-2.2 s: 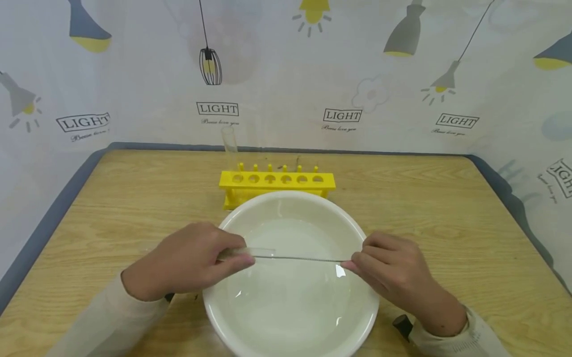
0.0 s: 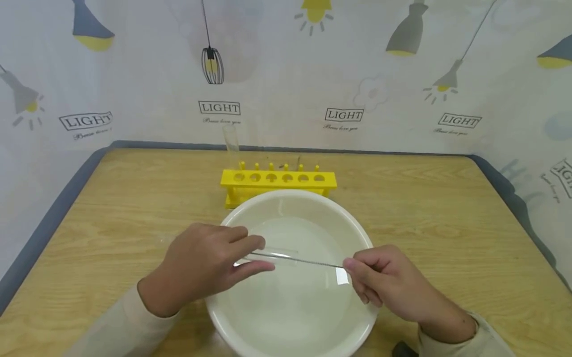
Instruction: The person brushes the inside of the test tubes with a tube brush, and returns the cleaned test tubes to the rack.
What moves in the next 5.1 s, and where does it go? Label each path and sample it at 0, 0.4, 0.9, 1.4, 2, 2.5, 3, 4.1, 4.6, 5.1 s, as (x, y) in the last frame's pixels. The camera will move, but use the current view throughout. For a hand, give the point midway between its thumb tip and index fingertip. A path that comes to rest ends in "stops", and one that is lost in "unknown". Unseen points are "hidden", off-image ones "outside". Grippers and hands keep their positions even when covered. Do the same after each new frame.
clear glass test tube: (231, 248) (230, 244) (229, 244) (227, 240) (225, 238) (222, 234) (219, 230) (218, 241) (220, 249) (222, 251)
wire-handled tube brush: (273, 256) (275, 252) (279, 252) (282, 250) (286, 248) (291, 244) (293, 242) (295, 246) (292, 252) (289, 256)
left hand: (267, 255) (265, 251) (264, 250) (261, 246) (257, 245) (255, 238) (251, 235) (247, 249) (248, 258) (244, 260)
right hand: (355, 273) (356, 271) (360, 268) (362, 265) (367, 263) (372, 259) (373, 257) (365, 256) stops

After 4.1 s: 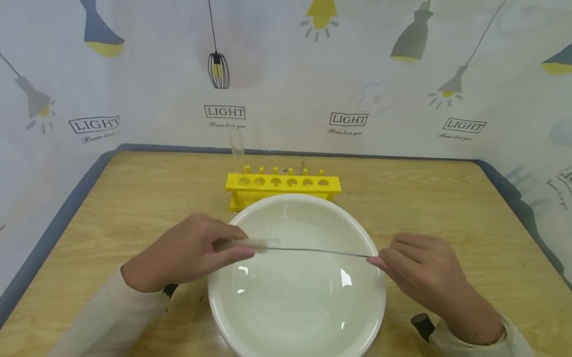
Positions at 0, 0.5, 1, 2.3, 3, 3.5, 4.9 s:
clear glass test tube: (223, 244) (225, 252) (227, 254) (230, 265) (236, 260) (239, 257) (243, 259)
wire-handled tube brush: (299, 250) (297, 256) (293, 260) (273, 272) (270, 264) (274, 263) (267, 267)
left hand: (252, 253) (252, 261) (249, 263) (259, 277) (271, 269) (272, 267) (276, 270)
right hand: (370, 261) (369, 261) (366, 262) (347, 280) (344, 285) (358, 284) (348, 297)

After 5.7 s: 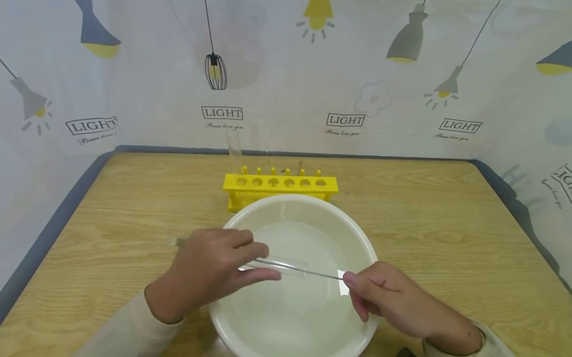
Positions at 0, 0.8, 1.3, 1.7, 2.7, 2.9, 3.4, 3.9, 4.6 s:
clear glass test tube: (240, 257) (238, 251) (236, 243) (236, 245) (231, 254) (226, 254) (214, 256) (202, 257) (184, 257)
wire-handled tube brush: (270, 263) (279, 259) (290, 250) (298, 249) (314, 264) stops
left hand: (272, 265) (268, 258) (261, 247) (262, 249) (256, 261) (250, 261) (236, 264) (228, 264) (217, 262)
right hand: (356, 291) (360, 285) (369, 274) (378, 266) (400, 278) stops

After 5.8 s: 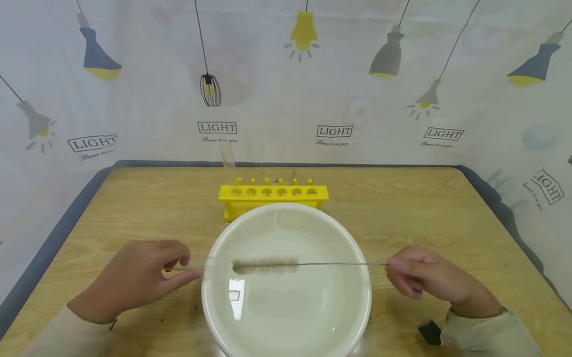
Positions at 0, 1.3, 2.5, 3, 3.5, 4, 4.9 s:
clear glass test tube: (170, 264) (222, 175) (236, 136) (239, 135) (240, 141) (240, 154) (244, 171)
wire-handled tube brush: (316, 264) (313, 275) stops
left hand: (197, 268) (228, 186) (252, 148) (255, 148) (258, 154) (255, 162) (257, 182)
right hand: (397, 271) (378, 276) stops

